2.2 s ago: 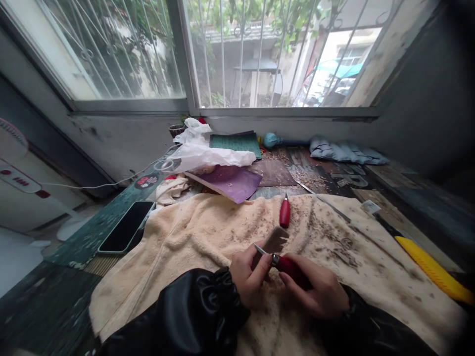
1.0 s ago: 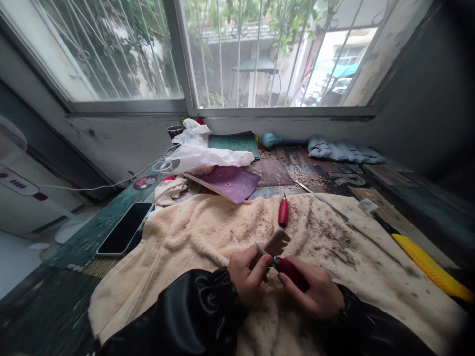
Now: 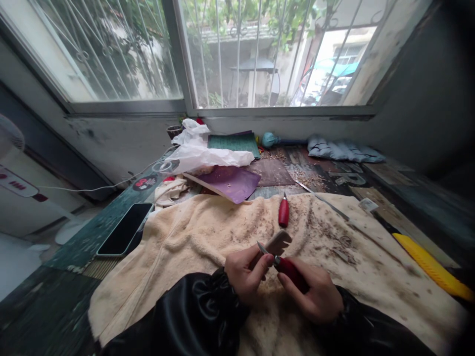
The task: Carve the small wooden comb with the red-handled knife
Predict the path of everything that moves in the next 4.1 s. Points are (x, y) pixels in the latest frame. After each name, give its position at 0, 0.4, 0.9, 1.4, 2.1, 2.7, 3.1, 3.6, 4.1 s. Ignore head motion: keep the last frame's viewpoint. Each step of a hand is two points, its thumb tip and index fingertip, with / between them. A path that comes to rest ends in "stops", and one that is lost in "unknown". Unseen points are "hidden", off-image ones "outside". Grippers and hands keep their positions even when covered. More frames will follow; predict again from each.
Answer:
small wooden comb: (272, 248) (273, 247) (273, 247) (273, 246) (272, 246) (270, 246) (272, 258) (278, 253) (293, 232)
red-handled carving knife: (286, 268) (285, 268) (285, 268) (284, 270) (283, 269) (289, 262) (303, 250) (318, 240) (326, 235)
left hand: (271, 256)/(269, 270) (271, 256)/(269, 269) (270, 253)/(270, 268) (270, 254)/(270, 267) (270, 254)/(270, 263) (266, 248)/(271, 257) (259, 238)/(274, 250) (249, 233)/(270, 241) (254, 233)/(249, 227)
right hand: (283, 275)/(280, 269) (282, 275)/(279, 273) (282, 275)/(279, 271) (280, 277)/(278, 268) (279, 275)/(274, 270) (287, 264)/(286, 258) (301, 244)/(294, 252) (306, 238)/(308, 253) (319, 232)/(314, 239)

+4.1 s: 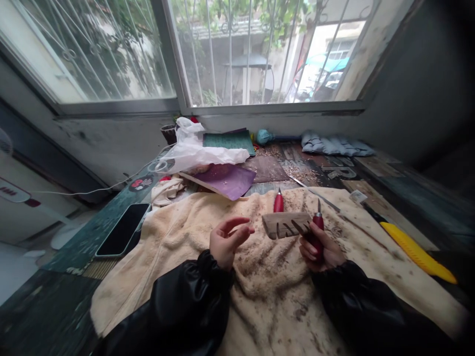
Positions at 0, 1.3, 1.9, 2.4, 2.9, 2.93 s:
small wooden comb: (286, 225) (253, 228) (250, 224) (245, 223) (254, 204) (256, 203)
red-handled carving knife: (318, 226) (294, 232) (292, 232) (293, 232) (298, 209) (299, 207)
left hand: (249, 227)/(245, 222) (260, 241)/(254, 223) (253, 241)/(253, 224) (244, 241)/(246, 225) (250, 218)/(258, 209) (251, 216)/(260, 210)
right hand: (310, 224)/(306, 231) (282, 235)/(284, 230) (281, 234)/(279, 228) (282, 235)/(277, 231) unknown

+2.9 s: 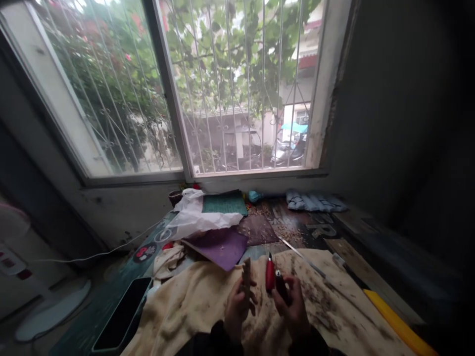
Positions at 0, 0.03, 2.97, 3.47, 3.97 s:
small wooden comb: (246, 280) (248, 279) (205, 267) (295, 316) (302, 339)
red-handled carving knife: (281, 287) (281, 285) outside outside hidden
left hand: (243, 298)/(251, 285) (243, 296)/(252, 285) (200, 279)/(223, 247) (304, 347)/(307, 337) outside

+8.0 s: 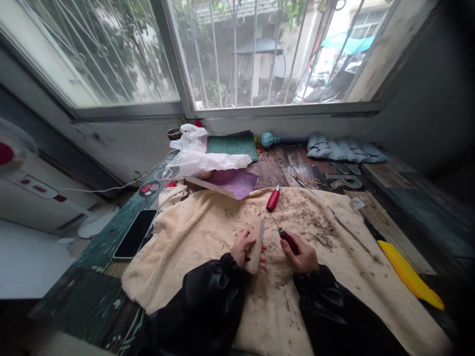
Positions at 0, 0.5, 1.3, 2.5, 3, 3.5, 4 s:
red-handled carving knife: (286, 238) (278, 246) (277, 249) (280, 247) (285, 244) (283, 244) (281, 248)
right hand: (282, 241)/(281, 234) (275, 249)/(272, 244) (274, 253)/(272, 248) (275, 249)/(277, 246) (281, 246)/(282, 242) (278, 248)/(280, 246) (279, 247)/(281, 247)

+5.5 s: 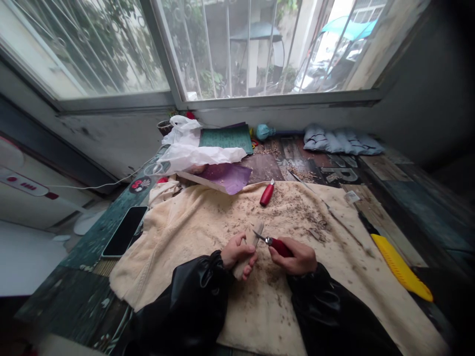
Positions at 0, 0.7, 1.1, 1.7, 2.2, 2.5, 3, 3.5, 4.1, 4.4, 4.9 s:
small wooden comb: (249, 249) (249, 250) (250, 250) (249, 250) (249, 251) (250, 252) (250, 253) (248, 251) (248, 252) (250, 262) (247, 255)
red-handled carving knife: (276, 244) (277, 243) (276, 245) (277, 242) (279, 243) (283, 238) (285, 238) (279, 244) (280, 245) (288, 237) (278, 245)
left hand: (256, 247)/(252, 241) (256, 248)/(255, 243) (257, 248)/(255, 243) (256, 249)/(255, 243) (255, 249)/(254, 244) (255, 253)/(255, 246) (255, 254)/(256, 246) (255, 250)/(253, 243) (255, 252)/(253, 243) (255, 266)/(256, 255) (255, 254)/(253, 246)
right hand: (271, 246)/(276, 246) (272, 245)/(277, 246) (272, 246)/(277, 247) (274, 241)/(280, 243) (273, 246)/(278, 247) (279, 240)/(283, 239) (279, 241)/(283, 240) (274, 246)/(281, 248) (274, 247)/(281, 248) (284, 237)/(288, 234) (272, 248)/(281, 251)

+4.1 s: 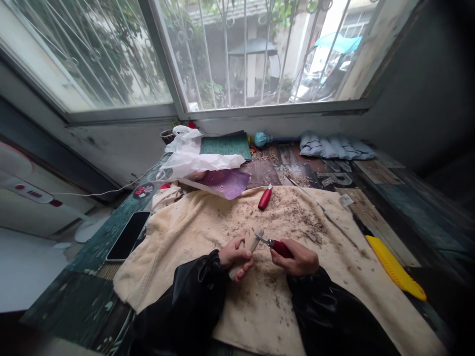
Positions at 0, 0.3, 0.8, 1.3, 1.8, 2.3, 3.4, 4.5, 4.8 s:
small wooden comb: (247, 253) (249, 263) (246, 256) (242, 255) (241, 257) (237, 259) (225, 255) (239, 259) (241, 259)
red-handled carving knife: (278, 246) (285, 239) (276, 247) (276, 248) (275, 248) (272, 249) (282, 240) (273, 243) (281, 249)
left hand: (253, 253)/(252, 245) (253, 266)/(254, 256) (253, 255)/(252, 248) (250, 258)/(251, 247) (248, 260)/(250, 249) (244, 262)/(247, 251) (228, 256)/(233, 252) (240, 248)/(254, 249) (243, 253)/(255, 248)
right hand: (271, 248)/(279, 250) (281, 239)/(286, 236) (270, 250)/(279, 252) (270, 250)/(278, 252) (269, 251)/(277, 251) (268, 253)/(276, 254) (276, 243)/(279, 243) (266, 247)/(270, 246) (273, 252)/(276, 248)

